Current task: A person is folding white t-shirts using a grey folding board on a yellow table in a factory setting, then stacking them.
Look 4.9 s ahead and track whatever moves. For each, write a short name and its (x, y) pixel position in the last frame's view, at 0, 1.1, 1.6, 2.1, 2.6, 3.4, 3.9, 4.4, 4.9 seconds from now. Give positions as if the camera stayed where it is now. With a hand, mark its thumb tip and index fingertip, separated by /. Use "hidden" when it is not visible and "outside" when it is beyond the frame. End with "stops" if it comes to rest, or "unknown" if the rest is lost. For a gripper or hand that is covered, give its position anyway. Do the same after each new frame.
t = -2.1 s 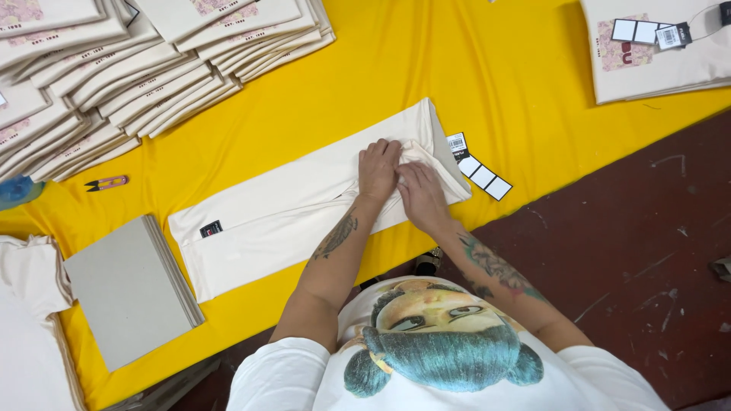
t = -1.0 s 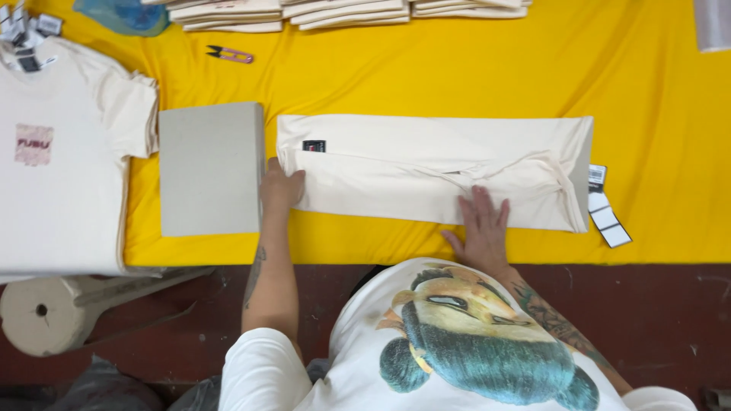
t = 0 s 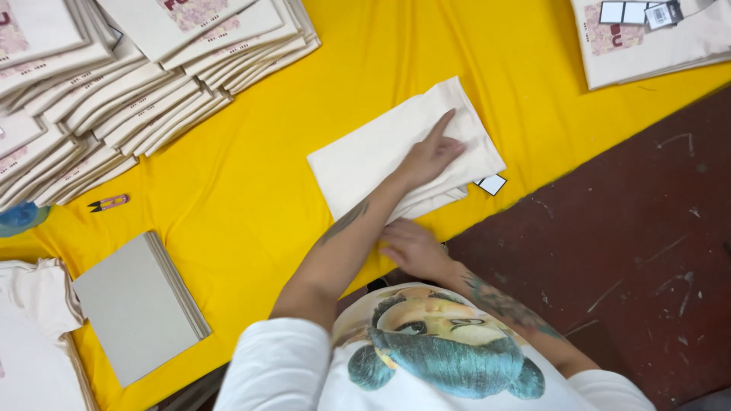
cream FUBU t-shirt: (400, 154) (404, 161) (405, 163) (391, 158) (369, 185) (379, 190) (372, 183) (365, 196) (356, 188)
left hand: (465, 147)/(453, 111) (393, 230)/(396, 201) (352, 187)/(344, 176) (334, 207)/(366, 204) (364, 251)/(371, 238) (368, 189)/(383, 189) (385, 136)/(372, 126) (367, 137)/(364, 116) (411, 176)/(423, 169)
right hand: (378, 249)/(374, 236) (400, 169)/(412, 131) (430, 150)/(443, 141) (497, 113)/(475, 103) (454, 155)/(465, 135) (432, 173)/(440, 168) (407, 128)/(417, 117) (369, 145)/(363, 145) (430, 137)/(422, 135)

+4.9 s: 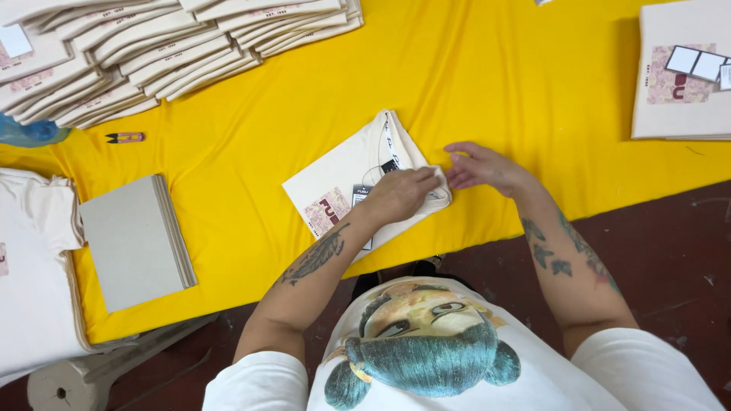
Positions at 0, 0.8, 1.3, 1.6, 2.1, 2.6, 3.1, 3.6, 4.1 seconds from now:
cream FUBU t-shirt: (365, 188) (362, 190) (369, 199) (368, 198) (375, 193) (386, 198) (430, 189) (437, 186) (425, 173)
left hand: (424, 190)/(438, 186) (431, 196)/(438, 198) (393, 156)/(408, 157) (404, 155)/(414, 154) (382, 150)/(370, 130) (371, 150)/(358, 146) (368, 168)/(355, 156) (367, 138)/(357, 129) (397, 183)/(384, 163)
right hand: (454, 155)/(447, 148) (426, 153)/(397, 185) (408, 105)/(384, 126) (397, 98)/(377, 129) (415, 104)/(420, 107) (447, 191)/(456, 181) (393, 186)/(405, 153) (387, 202)/(398, 169) (470, 179)/(482, 162)

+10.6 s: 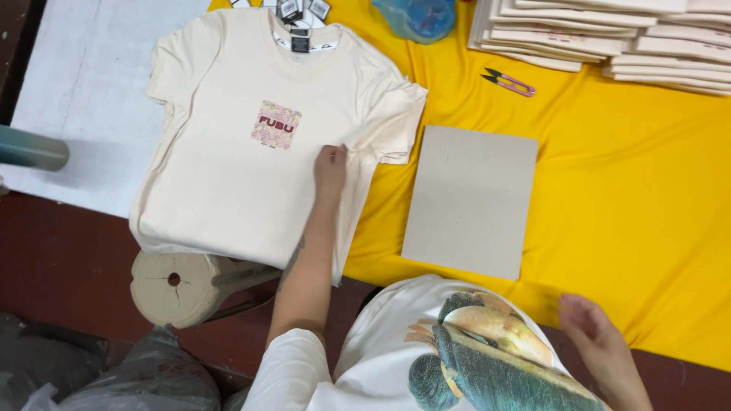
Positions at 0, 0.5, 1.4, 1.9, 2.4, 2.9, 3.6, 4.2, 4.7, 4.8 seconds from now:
cream FUBU t-shirt: (263, 148) (316, 234) outside outside outside (636, 252) (692, 257) (720, 259) (727, 261) (727, 261)
left hand: (344, 148)/(344, 155) (310, 332)/(315, 320) outside outside/(558, 405) (693, 216)/(679, 206) (594, 108)/(585, 90) (561, 308)/(535, 281) (538, 326)/(525, 302) (524, 281)/(519, 266) (528, 250)/(518, 232)
right hand: (563, 315)/(562, 295) (473, 405)/(481, 287) outside outside outside outside outside outside outside outside

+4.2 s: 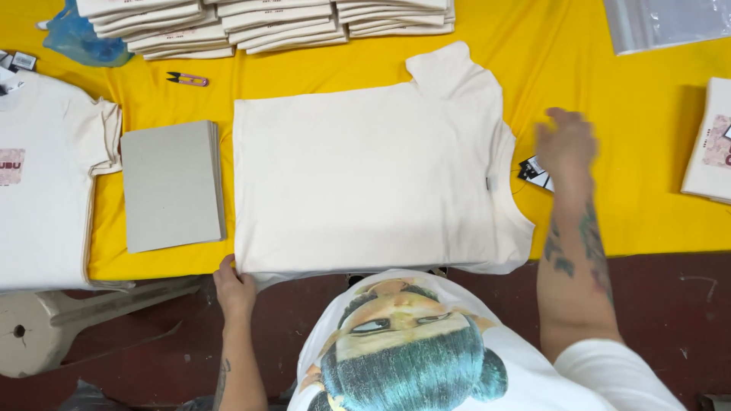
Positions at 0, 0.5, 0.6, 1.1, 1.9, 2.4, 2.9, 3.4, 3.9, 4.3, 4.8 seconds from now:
grey cardboard folding board: (170, 186) (170, 186) (170, 186) (175, 188) (408, 205) (465, 209) (486, 195) (479, 192) (477, 195) (478, 197) (486, 200)
left hand: (242, 274)/(233, 257) (218, 240)/(214, 228) (220, 214)/(205, 201) (221, 189)/(202, 176) (405, 265)/(413, 246) (482, 162)/(486, 145) (504, 152)/(512, 138) (499, 152)/(512, 134) (498, 152)/(510, 136) (500, 152)/(512, 137) (470, 112)/(472, 82)
right hand: (544, 134)/(552, 117) (513, 143)/(531, 128) (470, 181)/(486, 157) (480, 231)/(501, 209) (453, 221)/(455, 213) (512, 225)/(517, 213) (471, 213)/(488, 193) (469, 191)/(488, 167) (470, 192)/(488, 169) (466, 195)/(486, 172) (469, 199)/(487, 174)

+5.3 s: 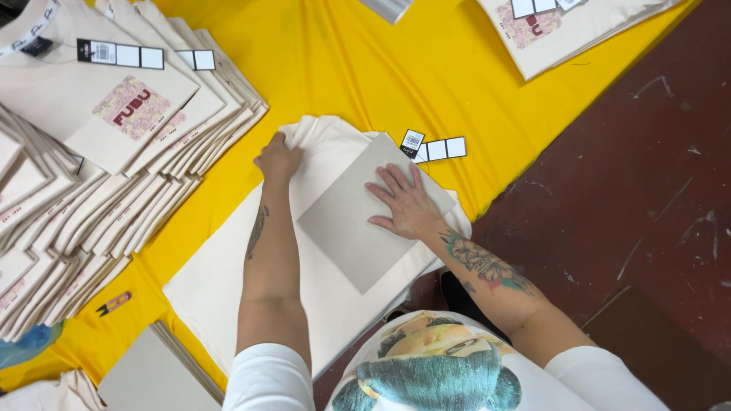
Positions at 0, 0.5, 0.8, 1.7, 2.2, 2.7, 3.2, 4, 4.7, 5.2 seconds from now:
cream FUBU t-shirt: (306, 249) (321, 272) (320, 273) (326, 276) (324, 278) (328, 273) (323, 270) (327, 272) stops
grey cardboard folding board: (371, 212) (371, 263) stops
left hand: (301, 149)/(285, 138) (399, 243)/(403, 228) (357, 244)/(357, 224) (209, 372)/(205, 355) (188, 324)/(188, 321) (239, 366)/(225, 349) (229, 311)/(225, 301) (372, 141)/(364, 139) (439, 286)/(436, 283) (416, 302)/(405, 306)
right hand: (368, 219)/(368, 187) (394, 189)/(393, 169) (379, 209)/(379, 184) (360, 212)/(361, 184) (371, 214)/(373, 181) (369, 213)/(375, 174) (371, 211)/(378, 171) (379, 208)/(381, 175) (378, 208)/(379, 174) (383, 200)/(391, 188)

